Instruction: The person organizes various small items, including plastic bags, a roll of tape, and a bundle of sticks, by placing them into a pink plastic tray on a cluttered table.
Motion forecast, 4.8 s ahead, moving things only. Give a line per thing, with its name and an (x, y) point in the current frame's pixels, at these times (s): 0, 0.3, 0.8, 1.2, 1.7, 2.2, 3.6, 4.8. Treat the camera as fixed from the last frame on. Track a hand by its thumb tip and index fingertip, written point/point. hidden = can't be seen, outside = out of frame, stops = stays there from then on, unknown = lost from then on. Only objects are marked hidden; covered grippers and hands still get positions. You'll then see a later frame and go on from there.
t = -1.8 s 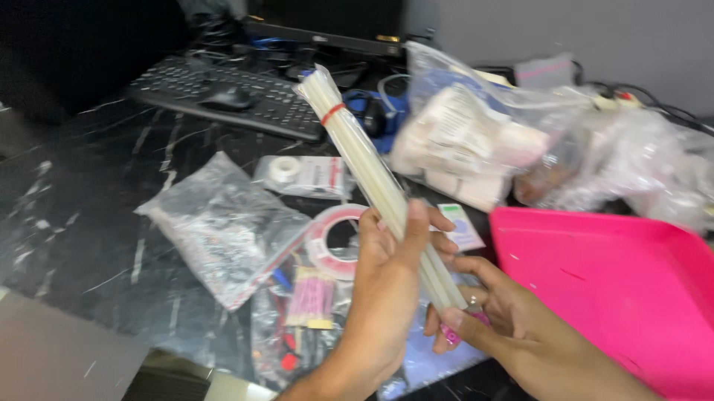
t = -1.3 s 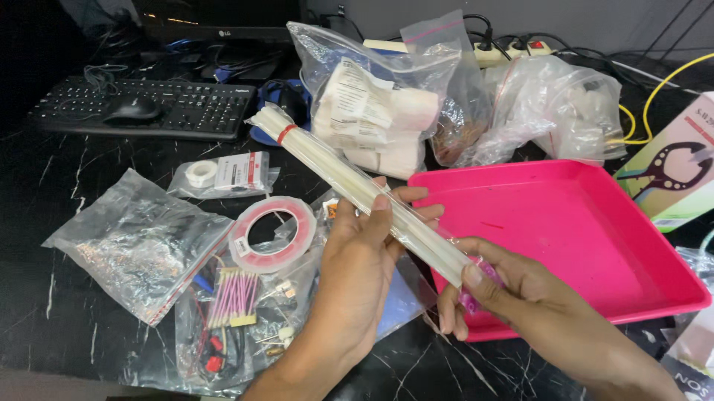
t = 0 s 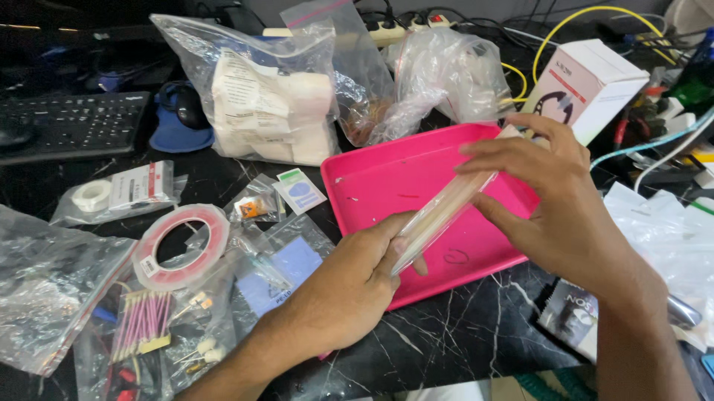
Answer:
bundle of white glue sticks: (435, 217) (452, 227) (445, 248) (440, 263) (444, 254) stops
left hand: (405, 244)/(436, 226) (425, 267)/(430, 220) (410, 269)/(428, 239) (437, 284)/(450, 258) (547, 339)/(558, 285) (626, 366)/(639, 299) (641, 332)/(649, 273) (623, 367)/(659, 281)
right hand: (476, 200)/(465, 159) (515, 224)/(502, 200) (507, 237)/(497, 231) (478, 259)/(465, 254) (643, 289)/(664, 258) outside (667, 336)/(694, 297) (692, 337)/(703, 299)

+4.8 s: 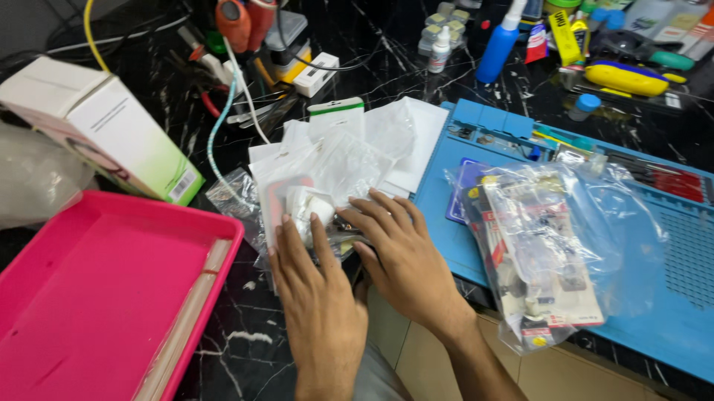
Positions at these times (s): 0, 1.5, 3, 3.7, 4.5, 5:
bunch of white plastic pouches: (363, 154) (363, 154) (363, 154) (363, 154) (363, 154) (365, 132)
clear packet with black and white parts: (324, 217) (324, 217) (324, 217) (334, 212) (363, 186) (368, 199)
left hand: (364, 282)/(313, 220) (336, 279)/(306, 221) (355, 295)/(309, 224) (310, 249)/(278, 210) (330, 232)/(291, 214) (335, 233)/(298, 213)
right hand: (354, 244)/(340, 210) (336, 252)/(325, 214) (315, 237)/(319, 191) (316, 230)/(331, 180) (343, 202)/(360, 161) (381, 156)/(404, 127)

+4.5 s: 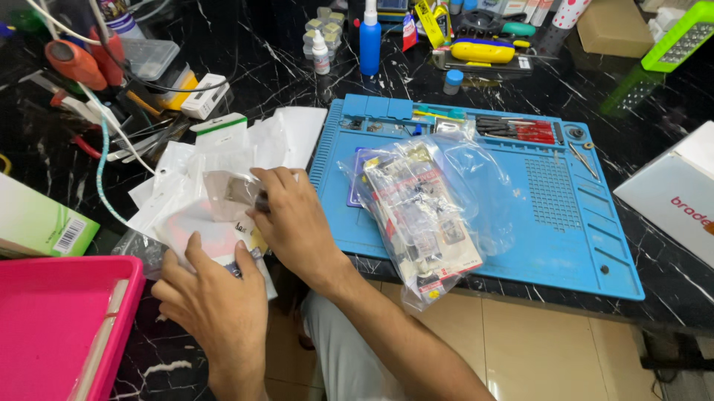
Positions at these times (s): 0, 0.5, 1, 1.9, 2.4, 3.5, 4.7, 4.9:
bunch of white plastic pouches: (257, 150) (262, 146) (257, 112) (278, 109) (260, 158) (258, 148) (251, 146) (251, 146)
clear bag of Dextone adhesive packs: (430, 217) (430, 217) (430, 217) (430, 217) (430, 217) (430, 217) (430, 213) (422, 203)
clear packet with black and white parts: (243, 198) (256, 206) stops
left hand: (240, 249)/(194, 240) (242, 248)/(199, 238) (241, 248)/(199, 238) (244, 250)/(202, 239) (264, 240)/(170, 240) (282, 279)/(178, 246) (429, 284)/(379, 229) (419, 277)/(368, 224)
right hand: (246, 217)/(253, 174) (278, 165)/(296, 134) (269, 140)/(273, 126) (325, 140)/(352, 116) (313, 158)/(328, 126) (298, 161)/(319, 135) (478, 202)/(466, 231) (475, 195)/(456, 222)

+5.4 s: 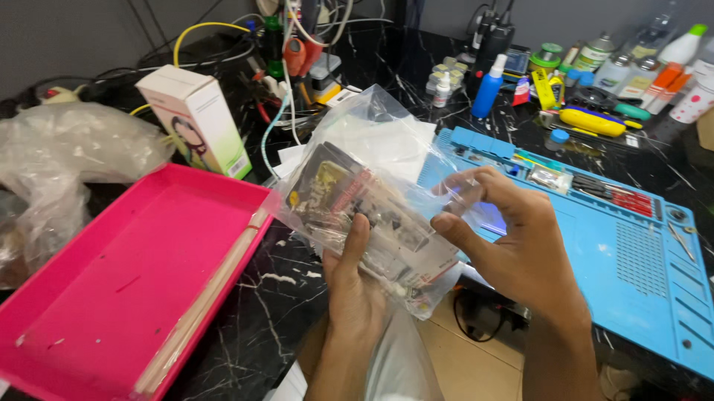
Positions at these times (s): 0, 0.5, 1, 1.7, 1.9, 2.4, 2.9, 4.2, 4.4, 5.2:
clear bag of Dextone adhesive packs: (368, 217) (264, 233) (63, 302) outside outside outside outside (0, 396) outside (79, 248)
left hand: (361, 222)/(342, 193) (264, 249)/(232, 223) (110, 319)/(28, 307) outside outside outside outside outside outside (91, 274)/(59, 235)
right hand: (436, 215)/(447, 219) (369, 147)/(382, 140) (170, 214)/(173, 250) (28, 256)/(52, 288) (49, 246)/(52, 272) (23, 290)/outside (70, 377)/(55, 341) (53, 392)/(118, 329) outside/(93, 337) (116, 239)/(122, 214)

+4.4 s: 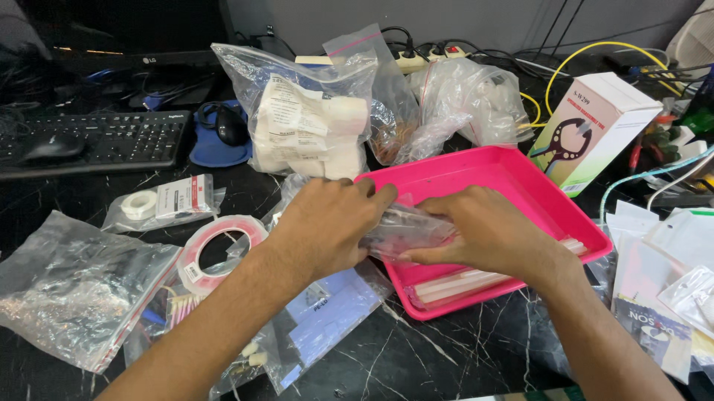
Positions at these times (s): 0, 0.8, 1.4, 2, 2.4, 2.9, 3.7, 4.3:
clear bag of Dextone adhesive packs: (385, 228) (451, 173) (430, 185) (260, 169) (175, 179) (31, 221) outside outside
left hand: (360, 242)/(378, 200) (430, 191)/(434, 153) (405, 210)/(405, 159) (237, 196)/(235, 160) (158, 193)/(143, 151) (1, 217)/outside outside (9, 213)/outside
right hand: (400, 263)/(425, 236) (476, 184)/(485, 169) (456, 207)/(461, 167) (314, 186)/(324, 134) (217, 185)/(233, 139) (90, 182)/(95, 159) (81, 224)/(93, 173) (234, 217)/(234, 179)

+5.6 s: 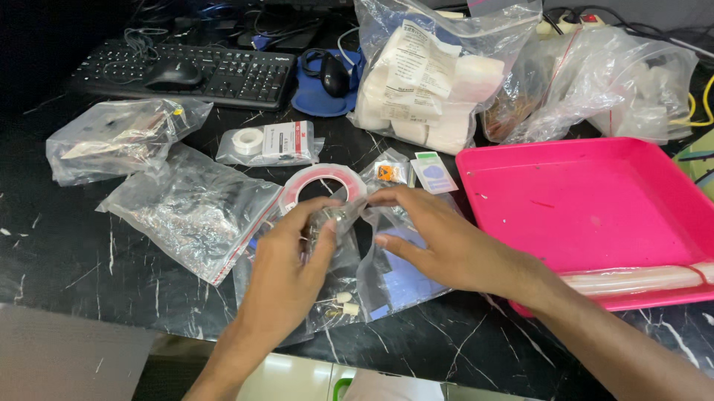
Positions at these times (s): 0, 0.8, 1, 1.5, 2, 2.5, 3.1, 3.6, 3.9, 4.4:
small bag of metal nozzles: (335, 223) (443, 208) (490, 199) (584, 203) (603, 200) (564, 243) (548, 244) (547, 261) (546, 263) (539, 258)
left hand: (333, 224)/(341, 205) (406, 229)/(421, 202) (452, 227)/(464, 200) (558, 219)/(547, 181) (561, 185)/(556, 192) (535, 240)/(540, 207) (525, 263)/(530, 245) (508, 261)/(494, 251) (516, 262)/(492, 258) (370, 209)/(367, 187)
right hand: (377, 241)/(367, 204) (469, 173)/(472, 185) (513, 165)/(513, 178) (590, 190)/(574, 194) (589, 226)/(586, 212) (570, 239)/(557, 237) (605, 232)/(586, 215) (562, 273)/(550, 253) (562, 269)/(548, 252) (515, 235)/(502, 200)

